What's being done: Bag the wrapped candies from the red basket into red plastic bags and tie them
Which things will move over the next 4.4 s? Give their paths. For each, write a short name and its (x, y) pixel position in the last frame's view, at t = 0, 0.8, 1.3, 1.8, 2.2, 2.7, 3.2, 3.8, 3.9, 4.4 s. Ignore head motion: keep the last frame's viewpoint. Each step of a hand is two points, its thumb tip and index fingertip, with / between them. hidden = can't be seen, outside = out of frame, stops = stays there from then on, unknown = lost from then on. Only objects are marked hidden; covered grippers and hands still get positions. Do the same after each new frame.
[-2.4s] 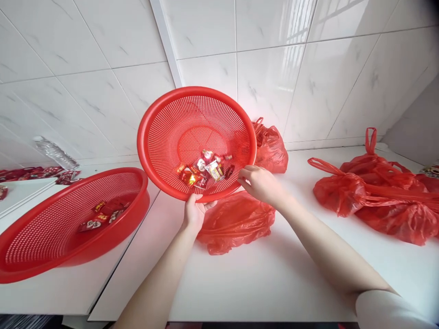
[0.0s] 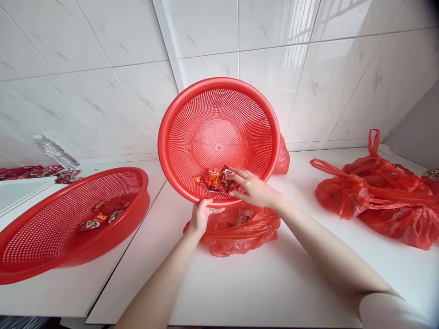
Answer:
red plastic basket with white sticker: (219, 143) (220, 141) (227, 140) (226, 139) (225, 138) (236, 143) (219, 134) (215, 134) (204, 135) (217, 111)
bunch of wrapped candies: (218, 180) (220, 182) (220, 181) (220, 188) (221, 189) (229, 196) (239, 216) stops
left hand: (212, 198)/(213, 198) (210, 198)/(210, 196) (213, 199)/(214, 198) (209, 198)/(211, 196) (207, 198)/(210, 193) (213, 199)/(216, 196) (206, 196)/(208, 190) (201, 193)/(202, 187) (196, 192)/(197, 186) (172, 186)/(168, 177)
right hand: (231, 194)/(226, 182) (238, 191)/(231, 192) (240, 184)/(233, 185) (237, 199)/(228, 195) (237, 203)/(238, 205) (232, 199)/(223, 188) (232, 192)/(227, 182) (243, 184)/(230, 182) (252, 180)/(237, 175) (255, 163)/(261, 154)

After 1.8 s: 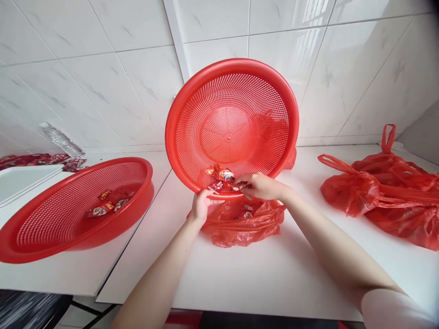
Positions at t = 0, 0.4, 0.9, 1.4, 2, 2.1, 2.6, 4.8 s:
red plastic basket with white sticker: (232, 131) (231, 129) (242, 135) (225, 125) (221, 124) (209, 125) (224, 98) (85, 198)
bunch of wrapped candies: (224, 180) (225, 181) (232, 188) (243, 209) stops
left hand: (213, 190)/(215, 188) (211, 190)/(214, 186) (217, 191)/(220, 189) (210, 188)/(212, 182) (205, 185)/(206, 179) (200, 183)/(201, 178) (176, 177)/(172, 168) unknown
right hand: (241, 192)/(232, 188) (241, 196)/(242, 198) (236, 191)/(227, 180) (236, 184)/(231, 175) (247, 177)/(234, 175) (256, 173)/(242, 168) (261, 156)/(268, 146) (129, 223)/(138, 185)

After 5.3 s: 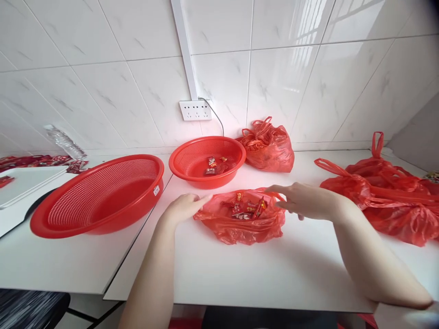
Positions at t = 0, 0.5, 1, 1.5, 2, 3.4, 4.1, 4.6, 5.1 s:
red plastic bag: (241, 217) (256, 186) (271, 174) (259, 184) (262, 185) (273, 167) (266, 195) (343, 158) hidden
left hand: (210, 200)/(197, 213) (200, 129)/(206, 123) (264, 158)/(254, 177) (247, 149)/(256, 155) (250, 168)/(241, 180) (226, 163)/(210, 171) (225, 176)/(216, 184) (224, 169)/(219, 175) (222, 170)/(217, 174)
right hand: (276, 202)/(266, 198) (314, 126)/(319, 127) (267, 156)/(256, 153) (278, 155)/(276, 149) (267, 168)/(261, 172) (300, 128)/(285, 144) (248, 187)/(257, 182) (339, 153)/(326, 148) unknown

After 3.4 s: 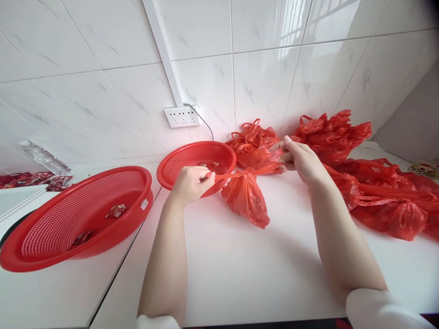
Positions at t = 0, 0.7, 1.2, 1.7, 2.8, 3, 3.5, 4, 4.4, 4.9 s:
red plastic bag: (246, 196) (247, 211) (310, 174) hidden (373, 171) stops
red plastic bag: hidden hidden hidden hidden (255, 133) (260, 125) (260, 120) (244, 123) (250, 176) (250, 170)
left hand: (212, 174)/(196, 185) (213, 187)/(205, 196) (211, 181)/(207, 186) (209, 181)/(206, 185) (214, 180)/(215, 188) (219, 177)/(223, 184) (223, 181)/(226, 188) (248, 180)/(224, 143) (229, 167)/(232, 173) (220, 179)/(203, 193)
right hand: (285, 134)/(272, 150) (239, 196)/(248, 189) (326, 156)/(313, 152) unknown

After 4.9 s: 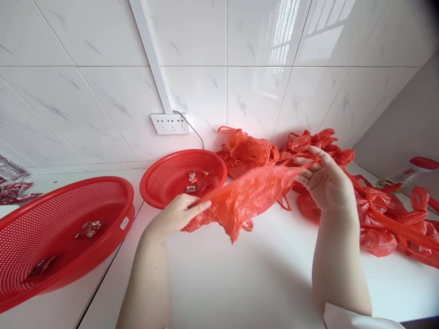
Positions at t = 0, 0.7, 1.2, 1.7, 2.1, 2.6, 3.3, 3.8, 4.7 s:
red plastic bag: (244, 196) (238, 187) (237, 194) (230, 190) (225, 195) (232, 212) (230, 220) (228, 225) (223, 231)
left hand: (212, 205)/(194, 220) (218, 194)/(217, 179) (220, 211)/(231, 192) (204, 202)/(214, 197) (232, 206)/(244, 206) (221, 223)/(211, 195) (221, 207)/(224, 208) (216, 232)/(219, 219) (212, 245)/(206, 236)
right hand: (319, 154)/(307, 148) (245, 198)/(240, 195) (247, 203)/(239, 191) (259, 194)/(257, 189) (259, 203)/(252, 212) (271, 212)/(262, 202) unknown

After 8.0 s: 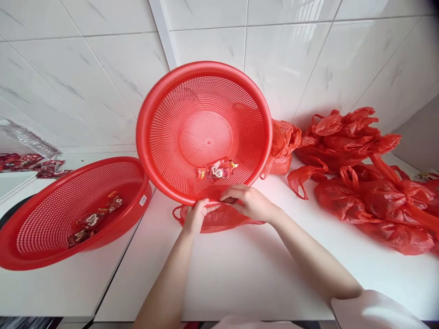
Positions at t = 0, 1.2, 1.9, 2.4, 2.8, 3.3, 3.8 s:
red plastic basket: (204, 134) (183, 125) (234, 135) (230, 140) (170, 127) (173, 129) (198, 130)
bunch of wrapped candies: (217, 170) (206, 166) (228, 177) (233, 180) (230, 204) (219, 213) (219, 213)
left hand: (210, 198)/(209, 187) (200, 196)/(198, 186) (215, 205)/(215, 198) (216, 204)/(216, 196) (187, 196)/(180, 183) (187, 196)/(182, 184) (196, 198)/(195, 190)
right hand: (229, 202)/(220, 202) (229, 201)/(221, 198) (229, 194)/(236, 170) (237, 182)/(236, 182) (235, 205)/(240, 209) (235, 205)/(221, 195) (231, 191)/(227, 186)

